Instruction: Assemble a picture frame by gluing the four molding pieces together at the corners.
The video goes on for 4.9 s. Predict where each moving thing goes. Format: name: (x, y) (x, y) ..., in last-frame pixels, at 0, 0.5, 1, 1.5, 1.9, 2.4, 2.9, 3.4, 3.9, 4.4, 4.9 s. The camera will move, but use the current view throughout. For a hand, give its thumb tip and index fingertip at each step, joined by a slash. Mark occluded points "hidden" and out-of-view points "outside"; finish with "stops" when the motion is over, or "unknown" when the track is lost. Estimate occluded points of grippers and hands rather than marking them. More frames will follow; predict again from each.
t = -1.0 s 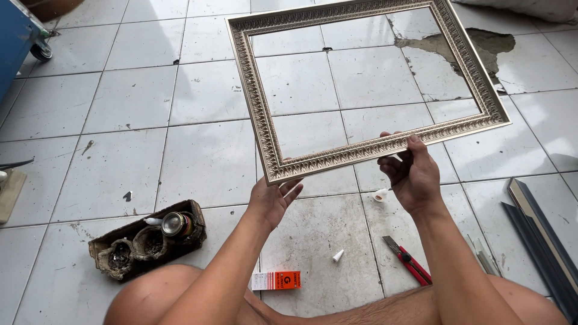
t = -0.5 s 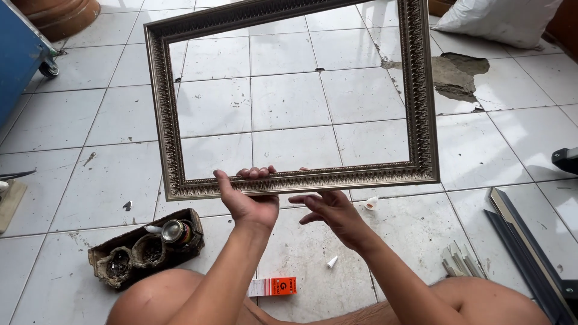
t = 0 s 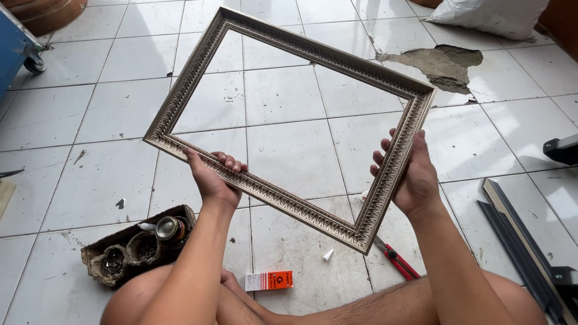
ornate gold picture frame: (291, 122) (280, 90) (316, 115) (319, 98) (326, 88) (328, 89) (331, 82) (346, 90) (353, 108) (359, 132) (370, 169)
small white glue bottle: (364, 198) (364, 198) (364, 198) hidden hidden hidden hidden hidden (368, 193) (327, 181) (313, 193)
left hand: (184, 151)/(221, 157) (235, 155)/(257, 168) (236, 133)/(248, 161) (241, 156)/(222, 179) (263, 158)/(275, 170) (268, 159)/(279, 174) (269, 152)/(280, 167) (244, 143)/(260, 165) (241, 138)/(257, 162) (253, 141)/(266, 165) (269, 143)/(277, 167)
right hand: (421, 137)/(392, 136) (371, 157)/(367, 157) (393, 146)/(370, 158) (367, 148)/(354, 154) (353, 156)/(343, 160) (351, 162)/(343, 168) (351, 162)/(344, 167) (311, 207)/(314, 178) (369, 206)/(375, 187) (325, 187)/(325, 176) (315, 200)/(307, 192)

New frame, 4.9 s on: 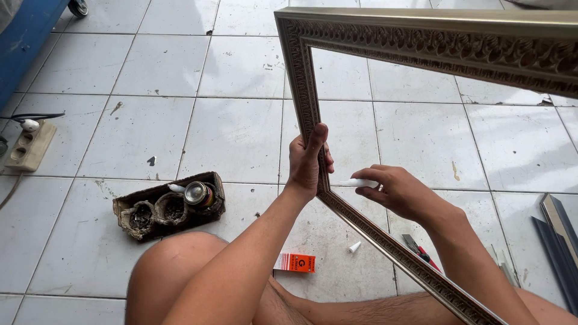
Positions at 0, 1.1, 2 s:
ornate gold picture frame: (438, 167) (442, 181) (439, 180)

